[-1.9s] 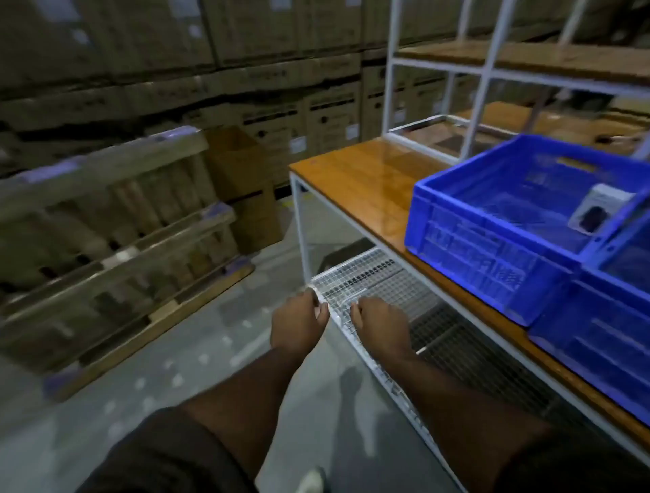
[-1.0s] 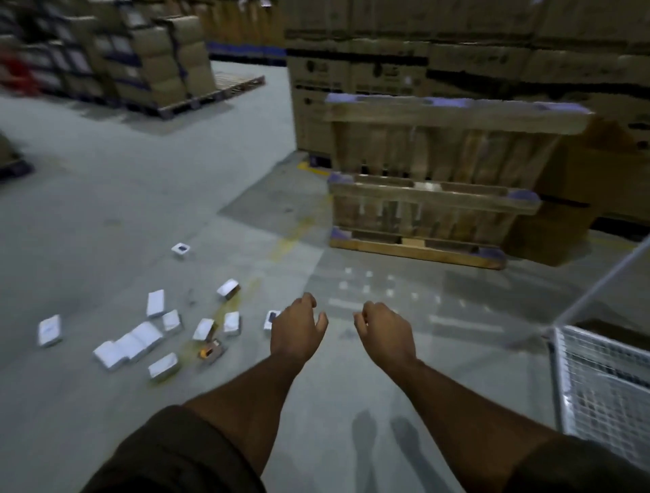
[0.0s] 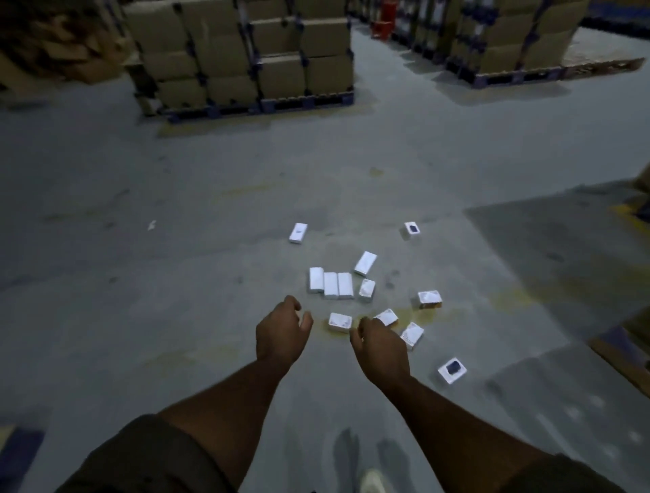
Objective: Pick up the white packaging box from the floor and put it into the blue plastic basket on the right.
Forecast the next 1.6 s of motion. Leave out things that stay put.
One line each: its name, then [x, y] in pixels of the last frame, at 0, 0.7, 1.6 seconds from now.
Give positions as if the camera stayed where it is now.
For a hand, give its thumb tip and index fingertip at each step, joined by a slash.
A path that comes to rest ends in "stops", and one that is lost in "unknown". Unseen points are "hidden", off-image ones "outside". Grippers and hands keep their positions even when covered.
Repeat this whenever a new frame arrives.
left hand: [306, 306]/[297, 305] [276, 242]/[272, 245] [265, 176]/[261, 177]
right hand: [353, 324]/[360, 331] [311, 247]/[318, 253] [280, 180]/[286, 184]

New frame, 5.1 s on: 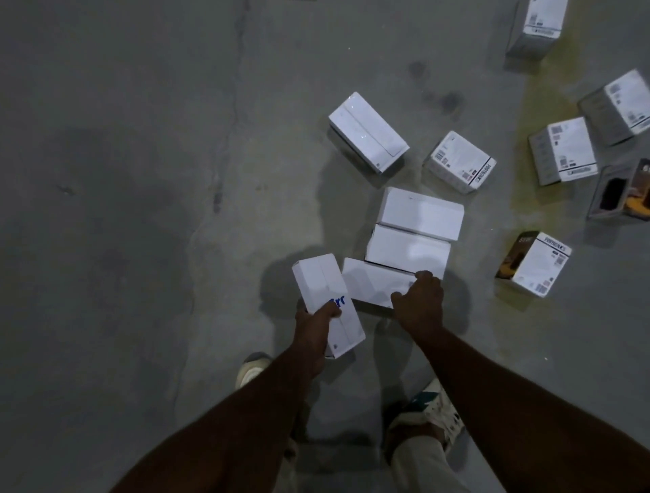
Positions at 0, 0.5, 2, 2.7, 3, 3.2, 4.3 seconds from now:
white box with blue logo: [328, 303] [329, 280] hidden hidden hidden hidden hidden
left hand: [344, 309]/[326, 303] [344, 284]/[328, 278] unknown
right hand: [398, 299]/[417, 284] [363, 307]/[384, 281] unknown

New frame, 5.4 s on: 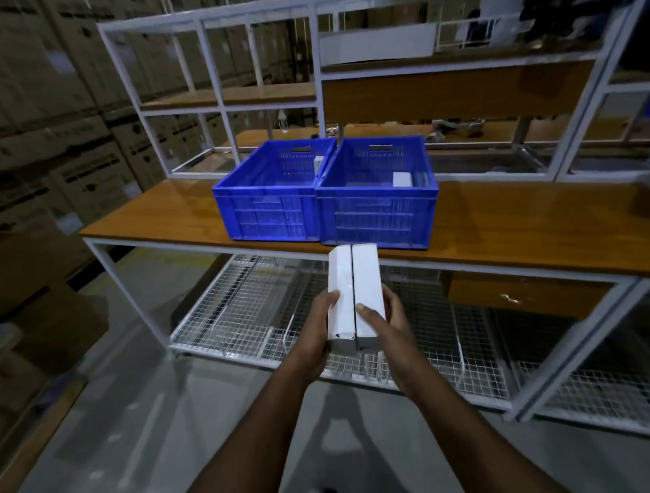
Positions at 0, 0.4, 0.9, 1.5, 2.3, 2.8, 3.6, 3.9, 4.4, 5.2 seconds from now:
white box with blue logo: [341, 297] [344, 197] [349, 148] [348, 165] [346, 172] [345, 178] hidden hidden hidden hidden
long white packaging box: [369, 294] [360, 188] [361, 137] [359, 159] [355, 170] [355, 170] hidden hidden hidden hidden
left hand: [339, 294]/[351, 295] [355, 206]/[351, 203] [355, 144]/[362, 151] [349, 177]/[349, 183] [338, 170]/[336, 173] [268, 197]/[272, 214] outside outside unknown
right hand: [358, 306]/[374, 284] [355, 206]/[374, 193] [364, 146]/[377, 142] [356, 181]/[361, 184] [343, 172]/[354, 178] [277, 185]/[293, 195] outside outside unknown

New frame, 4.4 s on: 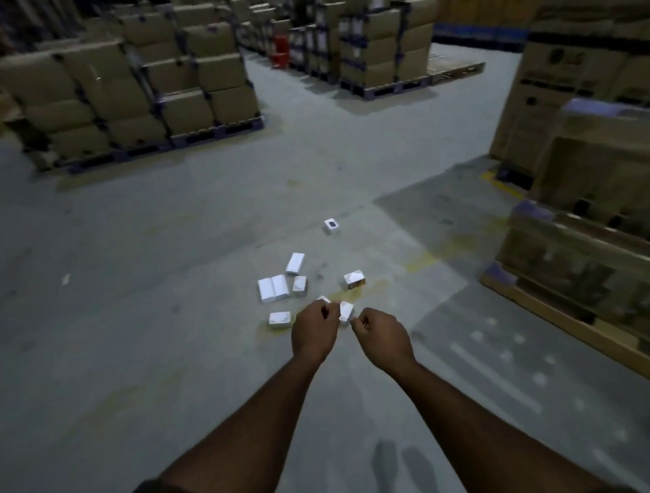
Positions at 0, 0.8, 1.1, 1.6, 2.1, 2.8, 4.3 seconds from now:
left hand: [334, 300]/[334, 321] [226, 262]/[230, 275] [214, 243]/[215, 255] [219, 216]/[220, 222] [228, 204]/[226, 208] [247, 230]/[244, 231] [267, 271]/[264, 274]
right hand: [356, 316]/[361, 332] [240, 260]/[244, 268] [231, 235]/[233, 242] [234, 208]/[236, 215] [243, 195]/[244, 199] [256, 224]/[258, 227] [270, 272]/[278, 273]

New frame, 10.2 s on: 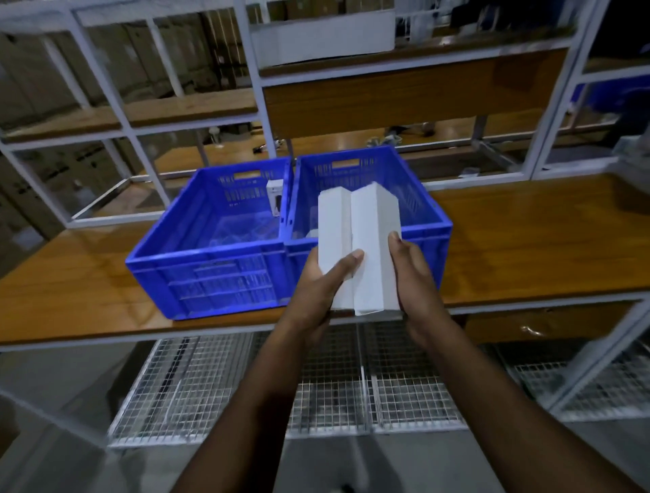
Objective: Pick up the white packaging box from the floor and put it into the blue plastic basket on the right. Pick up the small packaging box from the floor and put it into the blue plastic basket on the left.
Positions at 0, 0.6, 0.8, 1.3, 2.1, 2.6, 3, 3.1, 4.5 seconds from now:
long white packaging box: [335, 247] [342, 192] [347, 209] [351, 224] [349, 223] [349, 223] hidden hidden hidden
long white packaging box: [376, 248] [362, 190] [367, 200] [366, 217] [367, 220] [367, 220] hidden hidden hidden
left hand: [360, 257]/[351, 245] [347, 186]/[354, 196] [354, 214]/[352, 222] [350, 228]/[338, 222] [330, 211]/[324, 209] [229, 294]/[227, 303] outside outside unknown
right hand: [391, 235]/[384, 241] [372, 160]/[366, 181] [360, 200]/[372, 212] [359, 238]/[373, 218] [344, 214]/[353, 214] [236, 291]/[247, 293] outside outside unknown

